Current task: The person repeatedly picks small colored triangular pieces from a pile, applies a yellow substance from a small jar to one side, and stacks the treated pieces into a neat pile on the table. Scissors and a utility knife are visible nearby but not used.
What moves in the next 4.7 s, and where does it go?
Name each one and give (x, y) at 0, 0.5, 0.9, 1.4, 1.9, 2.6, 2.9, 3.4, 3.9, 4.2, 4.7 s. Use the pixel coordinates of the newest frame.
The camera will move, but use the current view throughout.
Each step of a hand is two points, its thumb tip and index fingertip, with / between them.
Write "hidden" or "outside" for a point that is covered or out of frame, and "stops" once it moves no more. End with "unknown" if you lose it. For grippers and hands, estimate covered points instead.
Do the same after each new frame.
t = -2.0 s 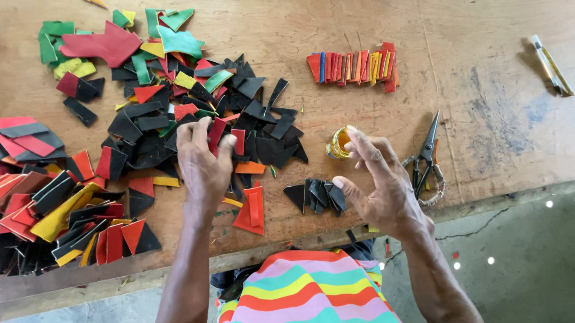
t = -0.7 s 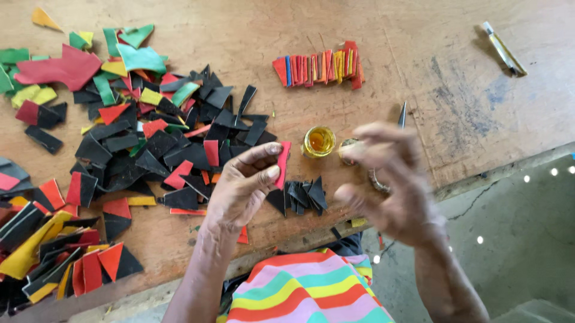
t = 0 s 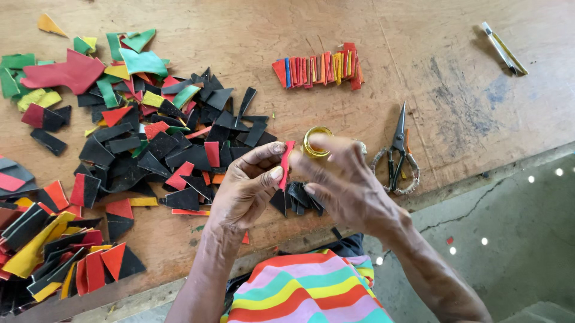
crimson leather piece: (287, 165) (283, 155) (271, 169) (270, 169) (275, 171) (281, 179) (272, 170) (283, 175) (274, 85) (283, 65) (287, 68)
left hand: (276, 172)/(280, 149) (274, 167)/(277, 144) (266, 170)/(260, 144) (269, 174)/(265, 162) (268, 167)/(265, 152) (272, 171)/(269, 155) (265, 162)/(260, 149) (275, 168)/(276, 150) (268, 98)/(272, 89) (276, 80)/(283, 69) (273, 77)/(281, 73)
right hand: (308, 192)/(295, 163) (311, 190)/(285, 182) (331, 169)/(325, 136) (320, 171)/(318, 149) (328, 196)/(332, 151) (296, 207)/(289, 163) (295, 205)/(282, 177) (303, 173)/(286, 155) (349, 144)/(369, 100) (369, 143)/(389, 99) (370, 145)/(388, 103)

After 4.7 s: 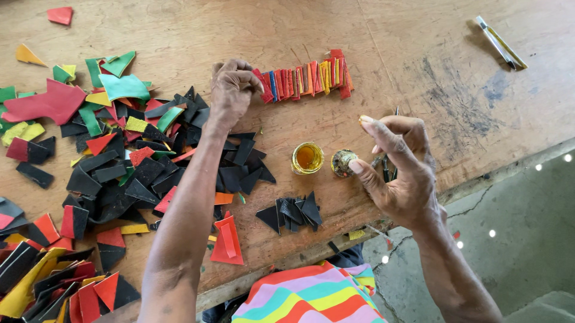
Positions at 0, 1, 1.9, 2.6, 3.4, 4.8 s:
orange leather piece: (224, 198) (224, 198) (214, 204) (212, 179) (253, 197) (242, 193)
left hand: (256, 91)/(262, 86) (251, 84)/(258, 80) (205, 204)/(209, 196) (208, 186)/(205, 177) (244, 206)/(245, 188) (239, 200)/(234, 186)
right hand: (351, 164)/(366, 122) (338, 172)/(352, 127) (309, 190)/(302, 160) (317, 183)/(321, 155) (280, 241)/(259, 212) (320, 189)/(311, 167)

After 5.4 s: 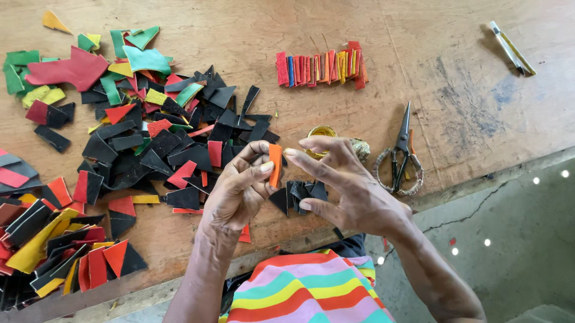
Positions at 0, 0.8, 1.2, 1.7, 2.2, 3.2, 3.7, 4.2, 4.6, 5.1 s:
orange leather piece: (275, 164) (273, 154) (277, 128) (281, 66) (276, 69) stops
red triangular leather piece: (117, 113) (117, 113) (117, 113) (117, 113) (117, 113) (132, 116) (200, 129) stops
coral red angular leather piece: (158, 127) (158, 127) (158, 127) (158, 127) (158, 127) (158, 127) (158, 127) (157, 133) (163, 149) (178, 149)
left hand: (268, 165)/(268, 147) (266, 161)/(268, 142) (276, 140)/(273, 130) (273, 76)/(281, 67) (248, 89)/(256, 62) (130, 121)/(124, 112) (157, 127)/(151, 110) (143, 134)/(134, 109) (178, 175)/(166, 157) (187, 175)/(173, 158)
right hand: (305, 211)/(291, 156) (303, 189)/(279, 178) (344, 145)/(347, 104) (369, 152)/(378, 115) (360, 158)/(369, 120) (311, 177)/(305, 137) (314, 173)/(309, 134) (315, 171)/(310, 133) (315, 172)/(312, 141) (315, 171)/(310, 138)

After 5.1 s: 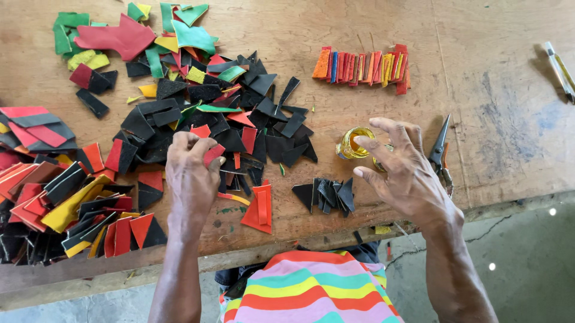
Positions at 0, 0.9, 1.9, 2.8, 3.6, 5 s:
red tapered leather piece: (214, 154) (247, 129) (284, 145) (313, 159) (316, 157) (307, 156)
left hand: (221, 161)/(211, 141) (245, 130)/(237, 125) (282, 150)/(281, 134) (308, 164)/(312, 142) (308, 162)/(311, 141) (304, 157)/(304, 138)
right hand: (356, 173)/(356, 140) (359, 173)/(362, 139) (371, 177)/(373, 151) (334, 212)/(331, 169) (343, 179)/(328, 159) (350, 202)/(353, 152)

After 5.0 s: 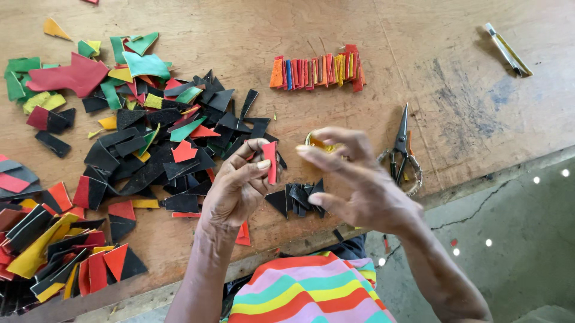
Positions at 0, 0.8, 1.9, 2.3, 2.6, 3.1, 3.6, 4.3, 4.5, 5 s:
red tapered leather piece: (270, 162) (263, 158) (274, 71) stops
red rectangular leather piece: hidden hidden (252, 148) (252, 148) (250, 149) (243, 158) (277, 166) (273, 161) (280, 169) (271, 176)
left hand: (265, 164)/(265, 145) (261, 160)/(261, 142) (263, 79)/(273, 73) (257, 89)/(266, 67) (245, 154)/(243, 139) (244, 156)/(238, 149) (267, 173)/(270, 153) (267, 167)/(268, 148) (270, 173)/(273, 154) (269, 176)/(268, 162)
right hand: (312, 202)/(305, 152) (298, 199)/(272, 190) (373, 150)/(376, 118) (348, 172)/(344, 140) (332, 172)/(322, 140) (331, 174)/(327, 148) (305, 207)/(290, 157) (300, 209)/(278, 190) (307, 176)/(288, 146) (341, 162)/(326, 148)

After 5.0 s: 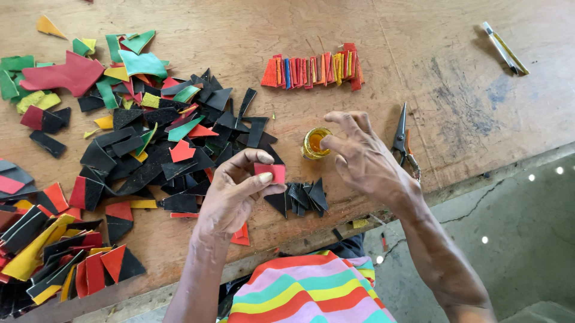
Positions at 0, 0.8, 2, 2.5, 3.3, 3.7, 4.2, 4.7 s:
red rectangular leather piece: (270, 174) (282, 169) (269, 116) (271, 67) (264, 74) stops
left hand: (268, 175)/(268, 160) (273, 165)/(273, 149) (266, 125)/(269, 117) (266, 77)/(273, 69) (181, 134)/(178, 117) (189, 139)/(204, 120) (170, 132)/(162, 123) (201, 149)/(164, 96)
right hand: (340, 160)/(325, 147) (301, 197)/(287, 151) (343, 145)/(351, 97) (370, 149)/(381, 106) (340, 175)/(338, 130) (328, 180)/(323, 138) stops

